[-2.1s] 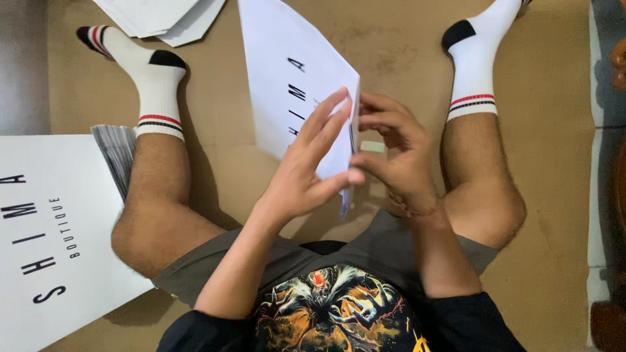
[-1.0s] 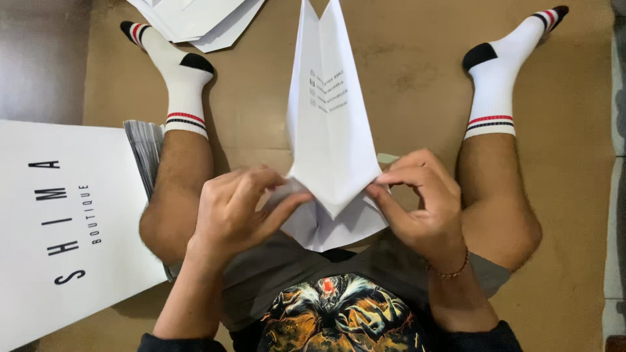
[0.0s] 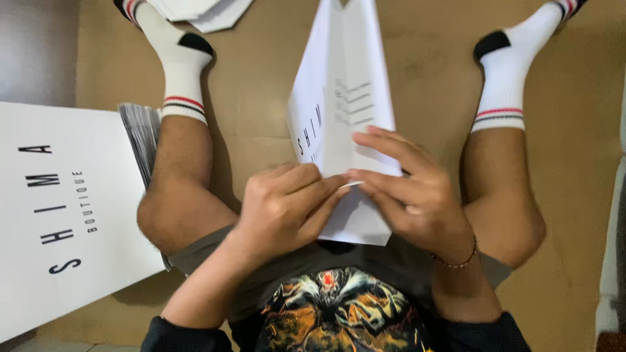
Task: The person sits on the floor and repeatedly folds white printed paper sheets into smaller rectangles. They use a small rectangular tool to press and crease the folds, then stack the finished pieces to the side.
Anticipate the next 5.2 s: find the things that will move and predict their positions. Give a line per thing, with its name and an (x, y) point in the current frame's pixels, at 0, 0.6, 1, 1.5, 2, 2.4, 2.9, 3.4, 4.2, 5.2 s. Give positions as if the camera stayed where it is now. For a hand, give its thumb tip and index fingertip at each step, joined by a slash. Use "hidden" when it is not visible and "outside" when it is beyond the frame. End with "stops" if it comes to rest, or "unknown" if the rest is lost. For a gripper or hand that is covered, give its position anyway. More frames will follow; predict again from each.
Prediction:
white SHIMA paper bag: (342, 117) (302, 98) (302, 101) (299, 101) (299, 99) (300, 101) (300, 102) (325, 102) (311, 97) (311, 101)
small pale green creasing tool: (398, 146) (398, 146) (398, 146) (398, 146) (394, 146) (363, 117) (349, 183) (355, 182) (363, 182) (356, 167)
left hand: (346, 188)/(343, 183) (349, 138)/(333, 122) (350, 144)/(349, 123) (354, 145)/(351, 125) (356, 146)/(349, 122) (361, 155)/(350, 119) (319, 174)/(321, 124) (344, 162)/(346, 159) (357, 164)/(337, 116) (350, 150)/(336, 113)
right hand: (363, 183)/(349, 173) (355, 150)/(357, 149) (362, 153)/(365, 148) (360, 158)/(365, 148) (399, 153)/(399, 150) (370, 126)/(363, 124) (359, 186)/(348, 183) (343, 141)/(373, 124) (355, 152)/(365, 146) (355, 167)/(358, 172)

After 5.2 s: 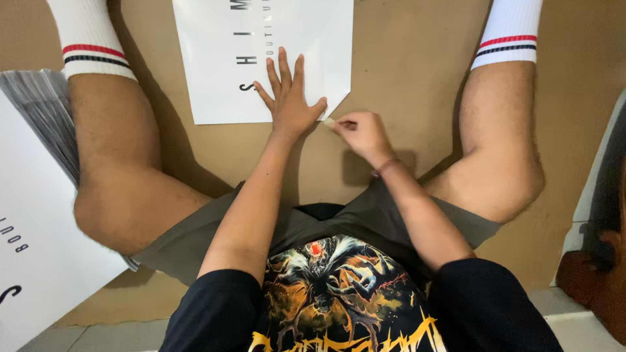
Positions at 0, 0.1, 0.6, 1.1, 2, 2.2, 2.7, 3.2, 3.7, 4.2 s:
white SHIMA paper bag: (266, 41) (264, 40) (262, 36) (238, 39) (301, 20) (350, 29) (272, 21) (311, 51) (295, 38) (259, 54)
small pale green creasing tool: (331, 123) (324, 125) hidden hidden hidden hidden hidden (380, 83) stops
left hand: (322, 102)/(301, 56) (322, 103)/(301, 56) (321, 105)/(300, 61) (346, 155)/(324, 111) (299, 143)/(315, 119) (305, 155)/(334, 143) (246, 142)/(221, 138) (296, 149)/(296, 130) (358, 144)/(339, 81) (323, 99)/(308, 76)
right hand: (329, 124)/(333, 128) (325, 128)/(334, 135) (356, 88)/(355, 79) (367, 90)/(373, 83) (365, 121)/(367, 126) (368, 124)/(388, 123) (371, 123)/(353, 114) (356, 128)/(349, 122) (374, 78)/(384, 83) (332, 110)/(332, 107)

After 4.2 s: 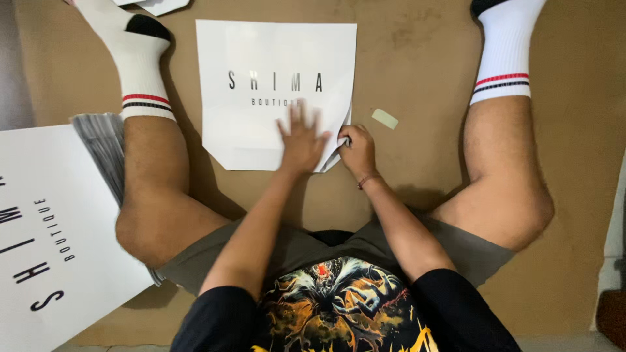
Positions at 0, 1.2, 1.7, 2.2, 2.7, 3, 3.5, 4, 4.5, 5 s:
white SHIMA paper bag: (276, 95) (274, 94) (273, 94) (274, 91) (278, 84) (271, 92) (307, 82) (310, 73) (311, 74) (297, 73)
small pale green creasing tool: (384, 118) (384, 118) (384, 118) (362, 107) (339, 152) (319, 179) (352, 174) (352, 174) (352, 174) (350, 168)
left hand: (331, 131)/(318, 112) (337, 133)/(335, 111) (343, 133)/(334, 109) (352, 144)/(331, 105) (342, 125)/(334, 99) (279, 120)/(267, 101) (254, 151)/(252, 124) (253, 101)/(240, 92) (288, 100)/(275, 79) (296, 114)/(274, 101)
right hand: (342, 141)/(340, 138) (349, 149)/(354, 137) (351, 147)/(353, 136) (371, 111)/(368, 107) (344, 161)/(341, 158) (331, 178)/(325, 177) (385, 130)/(370, 112) (379, 87)/(380, 85) (350, 98)/(376, 76) (354, 170)/(356, 170)

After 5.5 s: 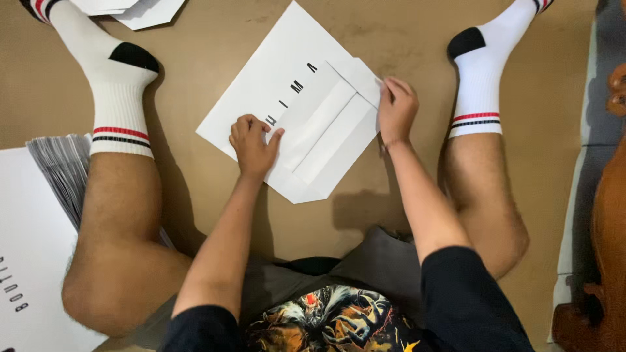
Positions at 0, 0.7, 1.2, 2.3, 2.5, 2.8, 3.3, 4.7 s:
white SHIMA paper bag: (293, 106) (305, 115) (308, 126) (306, 125) (307, 127) (302, 122) (294, 110) (291, 109)
small pale green creasing tool: (379, 82) (299, 176) (387, 132) (399, 134) stops
left hand: (282, 132)/(267, 135) (278, 137)/(267, 142) (305, 165)/(279, 132) (262, 190)/(244, 161) (264, 196)/(244, 167) (257, 206)/(246, 166) (261, 160)/(259, 130) (233, 142)/(222, 129)
right hand: (384, 86)/(383, 80) (311, 188)/(298, 180) (389, 146)/(395, 133) (360, 187)/(362, 157) (362, 189)/(363, 161) (358, 168)/(365, 156) (317, 158)/(308, 144) (357, 149)/(353, 142)

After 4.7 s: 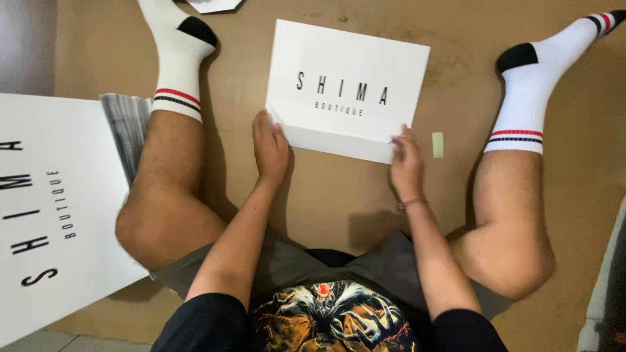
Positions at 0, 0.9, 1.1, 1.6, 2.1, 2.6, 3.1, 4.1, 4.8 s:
white SHIMA paper bag: (346, 91) (229, 4) outside stops
white SHIMA paper bag: (57, 210) (57, 210) (57, 210) (1, 213) (32, 212) (284, 47) (336, 137) (303, 160) (302, 158)
left hand: (276, 126)/(267, 112) (193, 21)/(169, 4) (189, 43)/(160, 38) outside outside (121, 161)/(142, 95) (327, 111)/(324, 86) (365, 128)/(379, 114) (373, 131)/(381, 115)
right hand: (395, 148)/(392, 140) (395, 158)/(396, 138) (395, 159)/(395, 139) (391, 158)/(389, 140) (393, 160)/(389, 142) (374, 137)/(392, 106) (413, 117)/(400, 118) (389, 141)/(380, 128) (447, 146)/(460, 132)

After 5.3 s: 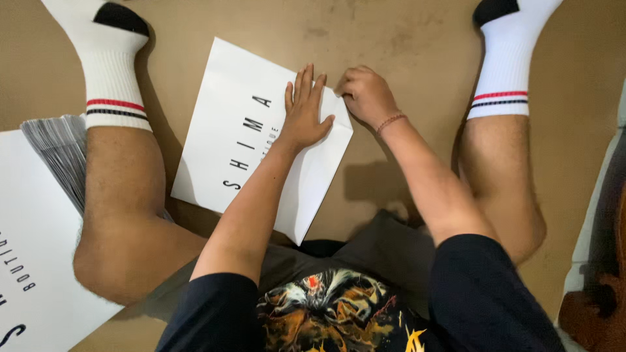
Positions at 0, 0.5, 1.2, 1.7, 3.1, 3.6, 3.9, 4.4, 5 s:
white SHIMA paper bag: (262, 142) (256, 139) (277, 97) (307, 134) (294, 140) (313, 145) (314, 148) (343, 122) (265, 89)
small pale green creasing tool: (338, 92) (361, 113) hidden hidden (390, 181) stops
left hand: (334, 118)/(325, 76) (322, 112)/(319, 102) (379, 229)/(371, 128) (291, 214)/(320, 196) (282, 243)/(280, 211) (295, 233)/(299, 220) (301, 228)/(306, 220) (334, 215)/(347, 196) (322, 132)/(309, 108)
right hand: (345, 93)/(340, 93) (362, 128)/(360, 113) (354, 185)/(376, 134) (373, 208)/(375, 198) (343, 227)/(330, 197) (345, 229)/(329, 208) (342, 221)/(333, 212) (376, 201)/(359, 188) (331, 144)/(332, 141)

